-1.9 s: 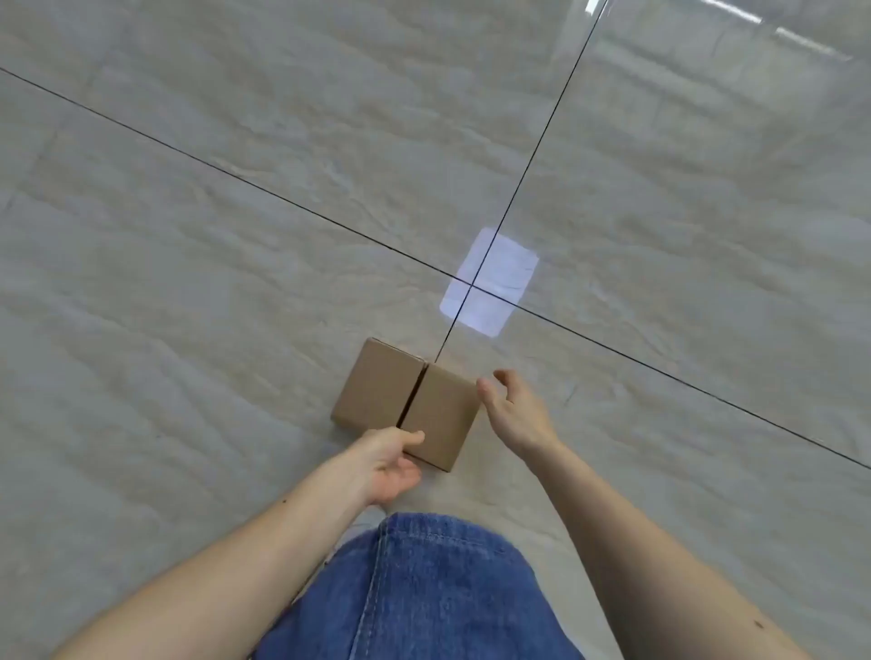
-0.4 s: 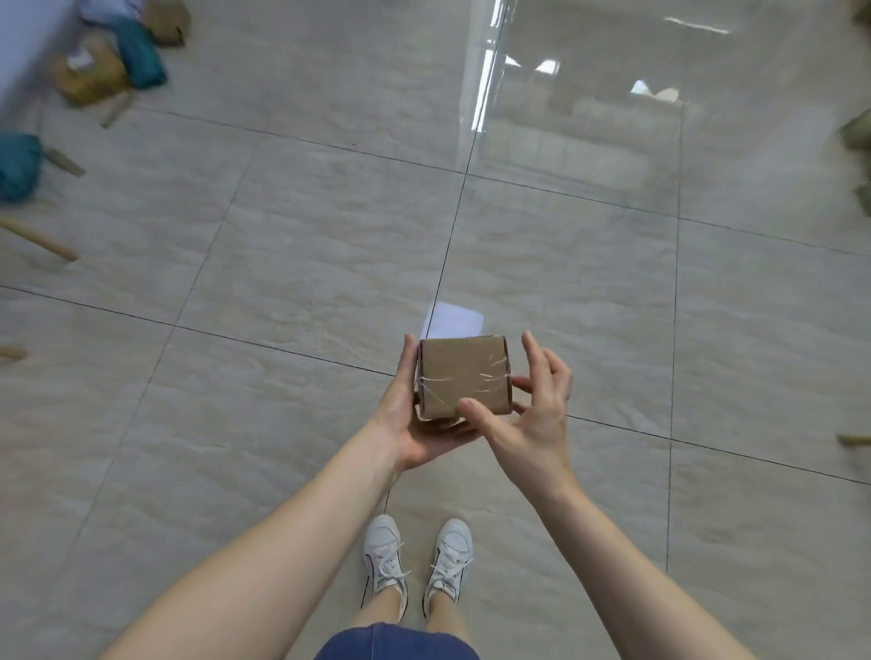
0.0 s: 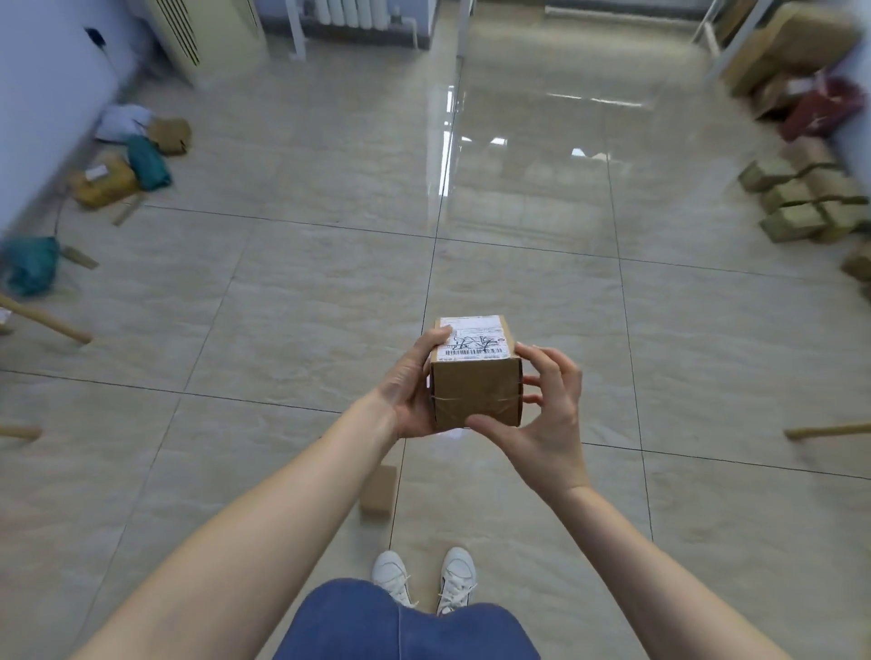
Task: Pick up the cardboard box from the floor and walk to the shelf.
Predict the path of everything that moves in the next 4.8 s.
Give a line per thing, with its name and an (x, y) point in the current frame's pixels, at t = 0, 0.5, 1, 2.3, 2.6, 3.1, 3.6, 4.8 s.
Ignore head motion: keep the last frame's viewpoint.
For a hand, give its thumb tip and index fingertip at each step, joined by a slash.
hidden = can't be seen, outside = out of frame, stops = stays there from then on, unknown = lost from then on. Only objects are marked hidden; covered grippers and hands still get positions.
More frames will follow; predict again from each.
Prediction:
small cardboard box with white label: (475, 373) (500, 326) (510, 313) (513, 321) (522, 304) (517, 288) (557, 177) outside
left hand: (456, 333)/(484, 358) (488, 307)/(487, 305) (491, 295)/(469, 291) (474, 295)/(474, 302) (484, 295)/(475, 289) (499, 280)/(482, 268) (544, 170)/(500, 174) outside
right hand: (467, 420)/(512, 348) (504, 364)/(549, 330) (531, 325)/(564, 306) (567, 284)/(563, 274) (539, 284)/(574, 270) (554, 253)/(576, 236) (587, 187)/(588, 174) outside

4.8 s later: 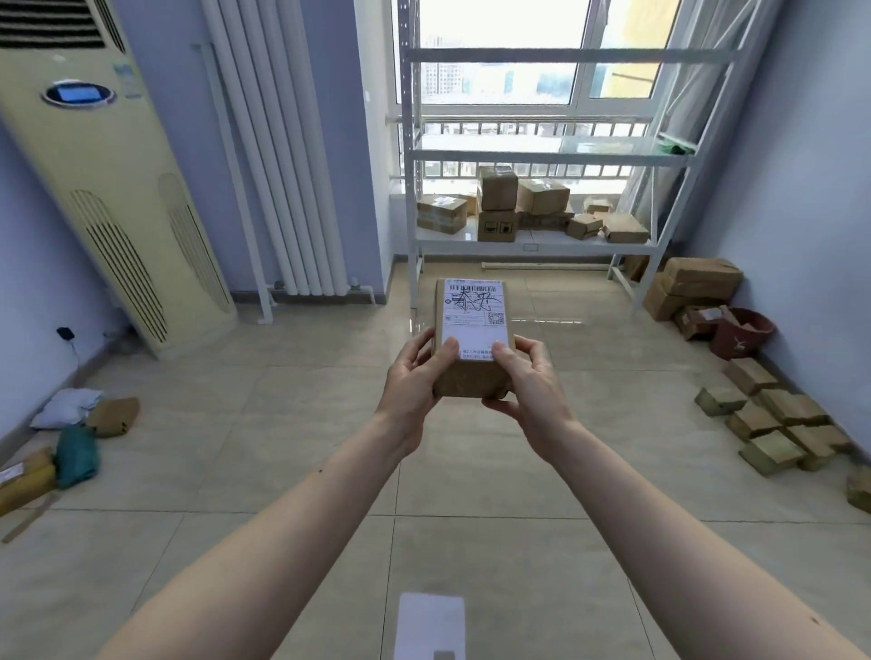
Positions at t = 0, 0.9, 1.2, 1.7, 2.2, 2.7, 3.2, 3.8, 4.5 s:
small cardboard box with white label: (472, 336) (457, 196) (445, 174) (447, 154) (446, 141) (446, 128) (453, 126) (453, 130) (453, 133)
left hand: (457, 343)/(447, 328) (454, 202)/(450, 194) (442, 179)/(439, 172) (445, 159)/(441, 154) (444, 145)/(440, 144) (445, 128)/(440, 130) (451, 128)/(449, 127) (451, 134)/(451, 130) (450, 142)/(446, 136)
right hand: (494, 344)/(502, 338) (469, 204)/(474, 201) (455, 180)/(460, 179) (455, 159)/(458, 159) (453, 144)/(456, 144) (451, 130)/(455, 132) (459, 129)/(460, 130) (459, 133)/(459, 135) (455, 141)/(461, 137)

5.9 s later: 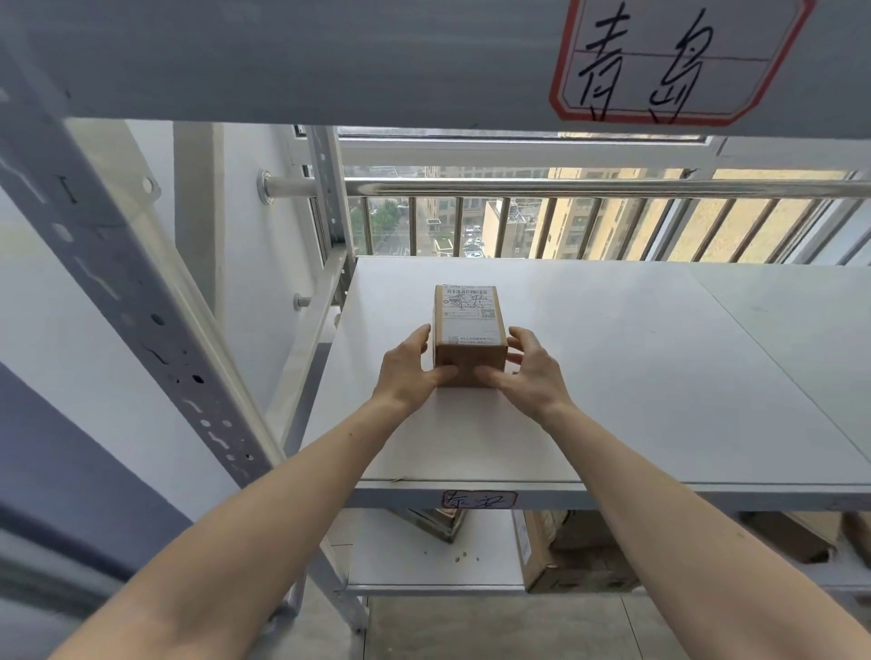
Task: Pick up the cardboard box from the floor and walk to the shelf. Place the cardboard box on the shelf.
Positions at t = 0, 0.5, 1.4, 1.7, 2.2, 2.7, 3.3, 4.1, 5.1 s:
left hand: (456, 371)/(437, 331) (407, 374)/(391, 353) outside outside unknown
right hand: (477, 370)/(506, 332) (477, 387)/(492, 369) outside outside unknown

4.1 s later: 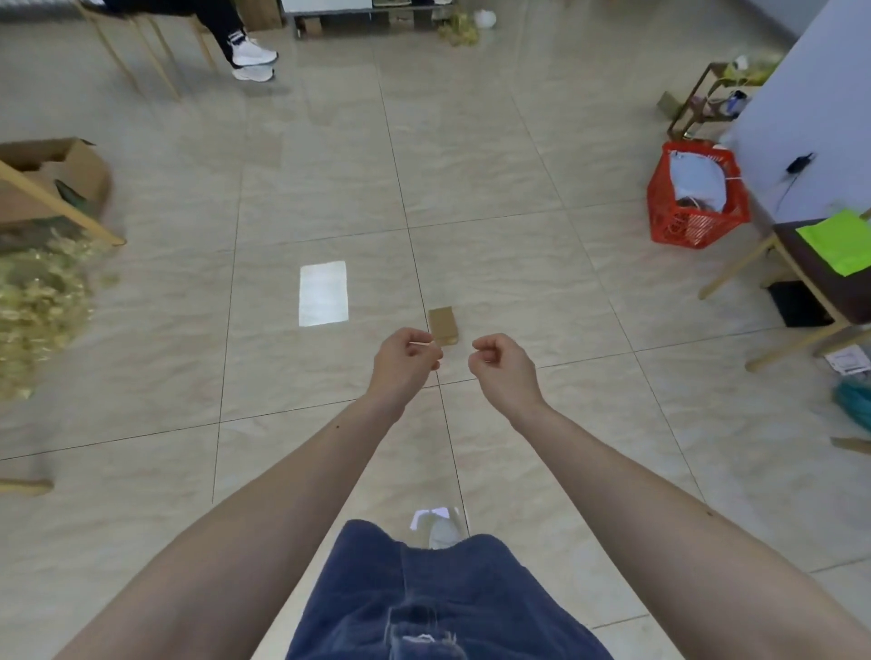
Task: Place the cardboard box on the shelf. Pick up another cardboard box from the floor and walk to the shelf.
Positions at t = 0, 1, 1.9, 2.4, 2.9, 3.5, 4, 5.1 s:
small cardboard box with white label: (442, 325) (442, 325) (442, 325) (442, 325) (442, 325) (442, 325) (442, 325) (448, 289)
left hand: (435, 347)/(433, 342) (385, 168)/(386, 163) (450, 112)/(454, 115) (484, 137)/(486, 136) (491, 167)/(494, 169) (465, 235)/(469, 243) (449, 302)/(464, 317) (451, 286)/(461, 294)
right hand: (479, 355)/(472, 344) (414, 197)/(416, 189) (446, 141)/(456, 147) (457, 163)/(467, 171) (461, 181)/(466, 189) (445, 240)/(442, 249) (438, 306)/(427, 316) (443, 287)/(438, 295)

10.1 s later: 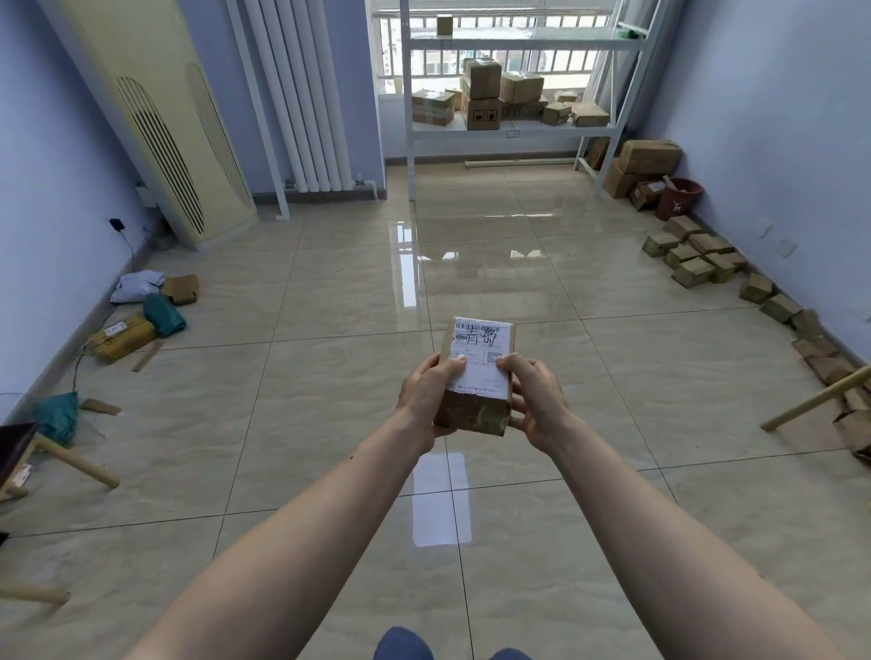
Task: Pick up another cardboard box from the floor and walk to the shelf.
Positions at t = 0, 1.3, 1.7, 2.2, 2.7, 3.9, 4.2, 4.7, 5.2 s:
small cardboard box with white label: (476, 374) (467, 311) (481, 261) (474, 195) (465, 150) (455, 66) (454, 56) (453, 31) outside
left hand: (464, 362)/(463, 357) (456, 309)/(444, 303) (470, 259)/(459, 258) (465, 193)/(459, 191) (456, 148)/(456, 144) (450, 63)/(449, 61) (450, 54)/(447, 54) (450, 30)/(447, 30) outside
right hand: (495, 363)/(500, 364) (486, 311)/(485, 306) (496, 260)/(494, 255) (486, 192)/(484, 192) (474, 148)/(474, 150) (461, 65)/(462, 67) (460, 53)/(460, 56) (459, 30)/(460, 33) (453, 1)/(453, 1)

